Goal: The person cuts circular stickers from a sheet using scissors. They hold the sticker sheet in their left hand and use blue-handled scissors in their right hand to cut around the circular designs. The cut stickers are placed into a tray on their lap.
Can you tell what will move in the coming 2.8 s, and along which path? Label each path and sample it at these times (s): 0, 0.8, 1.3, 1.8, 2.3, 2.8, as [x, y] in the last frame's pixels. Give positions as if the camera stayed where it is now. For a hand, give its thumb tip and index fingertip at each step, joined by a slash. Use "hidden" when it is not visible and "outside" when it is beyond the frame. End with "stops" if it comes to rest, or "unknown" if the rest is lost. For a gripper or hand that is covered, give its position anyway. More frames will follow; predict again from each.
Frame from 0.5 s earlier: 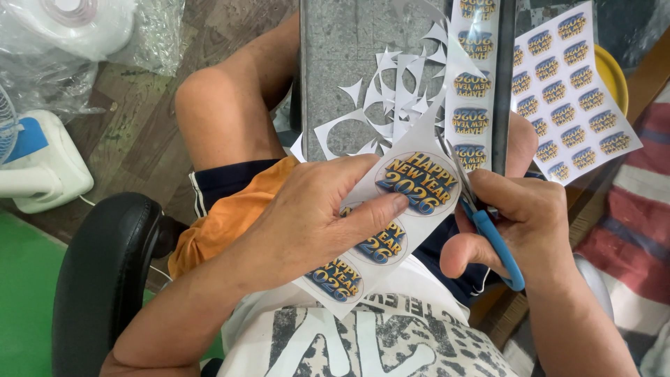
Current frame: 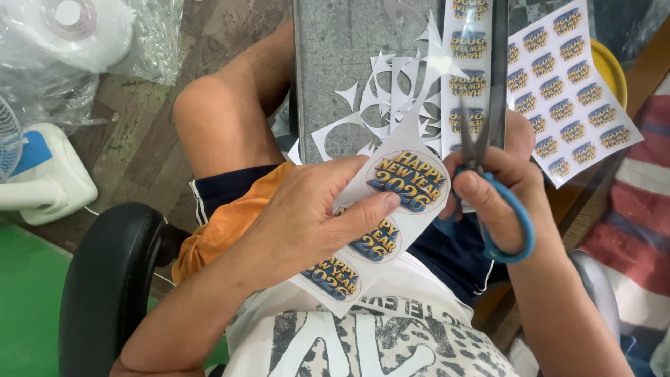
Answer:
blue-handled scissors: [482, 180] [474, 172] [464, 223] [449, 223] [452, 230] [456, 236]
strip of three large round stickers: [373, 230] [377, 193] [352, 217] [332, 237] [335, 248] [332, 252]
left hand: [392, 198]/[396, 195] [401, 171]/[374, 174] [393, 170]/[345, 182] [377, 185]/[331, 190] [379, 180]/[331, 202] [384, 183]/[323, 206]
right hand: [461, 187]/[447, 183] [423, 166]/[432, 153] [461, 266]/[438, 228] [434, 274]/[420, 210] [434, 289]/[437, 228] [437, 291]/[443, 234]

